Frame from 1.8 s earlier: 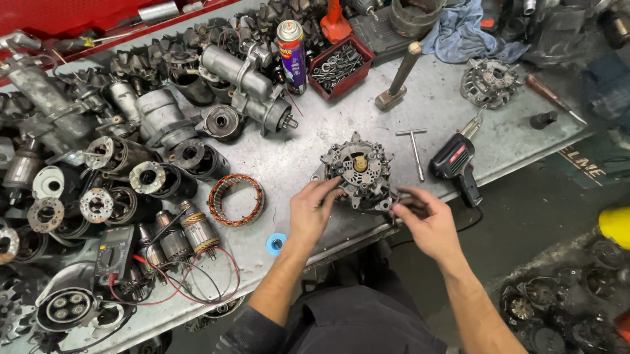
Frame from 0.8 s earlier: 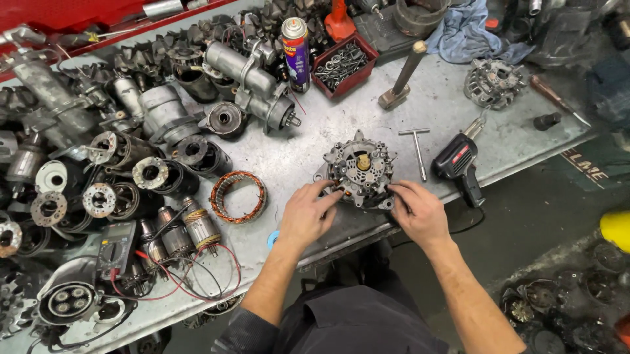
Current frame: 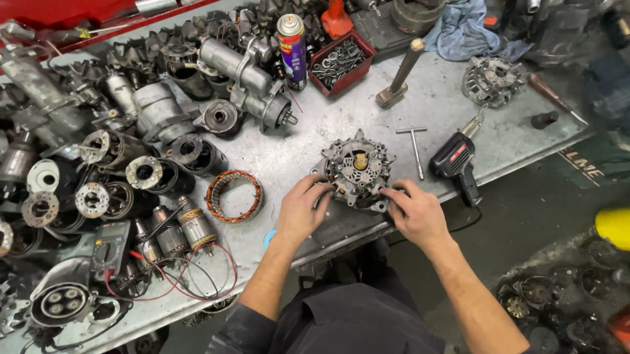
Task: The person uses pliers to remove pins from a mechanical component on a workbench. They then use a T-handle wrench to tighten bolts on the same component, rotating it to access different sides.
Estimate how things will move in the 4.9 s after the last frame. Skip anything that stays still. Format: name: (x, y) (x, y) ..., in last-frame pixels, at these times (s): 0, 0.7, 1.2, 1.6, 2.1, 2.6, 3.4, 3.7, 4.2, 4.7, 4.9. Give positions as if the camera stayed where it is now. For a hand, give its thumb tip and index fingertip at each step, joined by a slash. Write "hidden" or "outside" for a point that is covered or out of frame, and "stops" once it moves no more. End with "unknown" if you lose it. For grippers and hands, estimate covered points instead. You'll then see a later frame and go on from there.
silver T-handle wrench: (414, 148) (414, 148) (412, 139) (409, 131) (388, 166) (370, 179) (380, 173) (384, 179) (392, 183) (390, 182) (389, 173)
left hand: (328, 196)/(329, 187) (331, 193)/(328, 180) (334, 200)/(332, 186) (343, 211)/(337, 193) (340, 197)/(333, 191) (349, 198)/(345, 186) (378, 189)/(364, 173) (376, 188)/(365, 172) (385, 187)/(368, 174) (388, 190)/(372, 173) (383, 182)/(372, 171)
right hand: (390, 202)/(383, 193) (383, 193)/(385, 182) (413, 151)/(413, 148) (408, 143)/(419, 136) (377, 179)/(373, 172) (359, 193)/(361, 175) (373, 187)/(383, 180) (368, 194)/(378, 190) (374, 192)/(377, 178) (376, 189)/(387, 182) (377, 189)/(379, 179)

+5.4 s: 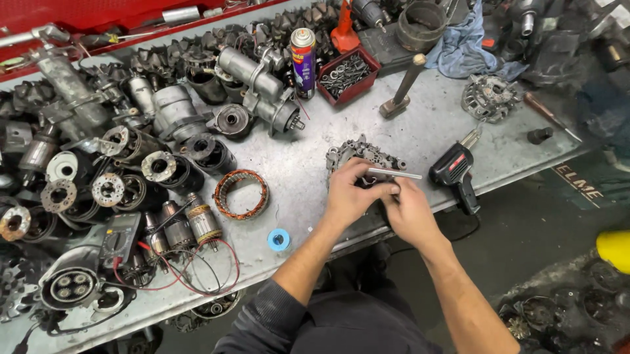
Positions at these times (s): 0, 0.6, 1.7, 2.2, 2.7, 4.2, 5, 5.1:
silver T-handle wrench: (393, 175) (395, 180) (375, 181) (374, 185) (375, 180) (384, 183) (397, 183) (398, 188)
left hand: (391, 187)/(381, 174) (389, 189)/(375, 175) (340, 206)/(327, 174) (348, 197)/(342, 171) (339, 191)/(341, 167) (366, 216)/(340, 154) (373, 211)/(336, 159) (375, 211)/(335, 158)
right hand: (380, 193)/(388, 174) (376, 194)/(388, 182) (364, 196)/(363, 183) (358, 195)/(354, 176) (364, 195)/(365, 180) (371, 195)/(381, 188) (373, 191)/(384, 185) (378, 195)/(376, 183)

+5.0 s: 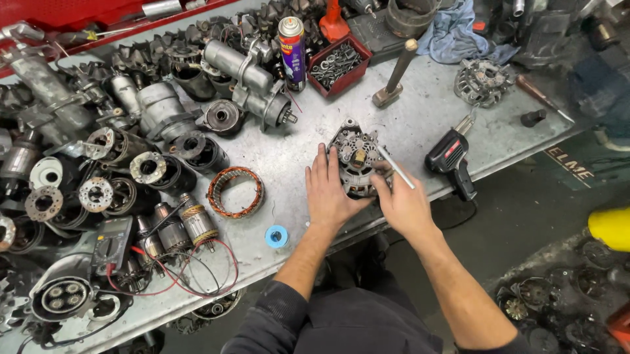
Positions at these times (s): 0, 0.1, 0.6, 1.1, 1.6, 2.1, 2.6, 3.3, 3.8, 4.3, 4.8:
silver T-handle wrench: (394, 168) (395, 173) (391, 164) (389, 170) (395, 166) (390, 164) (392, 164) (390, 166) (391, 162) (412, 159) (369, 165)
left hand: (370, 198)/(330, 147) (372, 198)/(330, 146) (373, 197)/(331, 145) (371, 196)/(330, 145) (370, 198)/(330, 146) (371, 197)/(330, 147) (369, 197)/(331, 148) (369, 198)/(329, 148) (368, 196)/(327, 148) (346, 198)/(321, 157) (343, 195)/(334, 176)
right hand: (370, 177)/(381, 171) (375, 180)/(372, 169) (370, 180)/(378, 173) (375, 185)/(374, 174) (377, 183)/(390, 178) (372, 179)/(385, 170) (374, 176)/(381, 168) (376, 179)/(377, 166) (379, 177)/(384, 167) (388, 177)/(387, 170) (356, 180)/(359, 169)

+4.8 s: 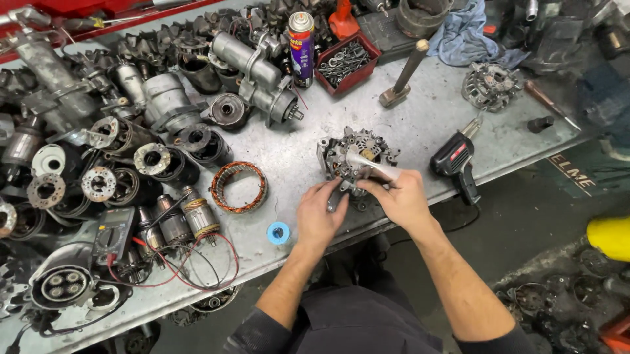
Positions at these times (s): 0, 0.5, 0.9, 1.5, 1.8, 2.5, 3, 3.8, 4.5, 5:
left hand: (347, 198)/(338, 178) (365, 187)/(354, 178) (366, 192)/(358, 179) (367, 185)/(349, 180) (366, 186)/(350, 175) (367, 186)/(350, 172) (367, 187)/(352, 172) (370, 190)/(354, 175) (370, 188)/(355, 174) (343, 182)/(332, 160)
right hand: (361, 183)/(364, 172) (358, 182)/(366, 159) (369, 177)/(370, 160) (365, 184)/(367, 176) (366, 182)/(371, 162) (368, 183)/(374, 163) (370, 184)/(373, 172) (364, 185)/(376, 177) (365, 187)/(371, 179) (364, 187)/(369, 174)

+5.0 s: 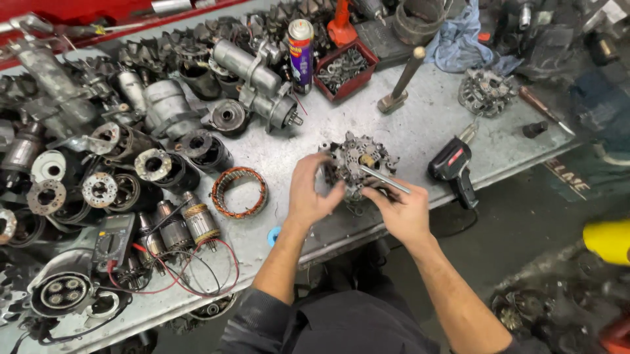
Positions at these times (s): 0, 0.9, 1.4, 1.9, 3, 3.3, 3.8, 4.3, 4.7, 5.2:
silver T-handle wrench: (384, 180) (385, 172) (368, 173) (377, 176) (376, 180) (382, 176) (377, 176) (384, 184) (389, 183) (383, 184)
left hand: (343, 188)/(332, 166) (348, 208)/(332, 194) (360, 198)/(347, 187) (364, 196)/(350, 188) (374, 196)/(359, 172) (376, 198)/(366, 166) (358, 196)/(362, 177) (354, 191)/(357, 171) (356, 190)/(361, 175) (372, 195)/(364, 177)
right hand: (364, 193)/(368, 180) (366, 187)/(369, 175) (357, 193)/(359, 168) (363, 190)/(372, 179) (372, 190)/(376, 178) (372, 187)/(372, 169) (371, 189)/(372, 182) (370, 195)/(369, 183) (370, 197)/(372, 177) (375, 201)/(372, 187)

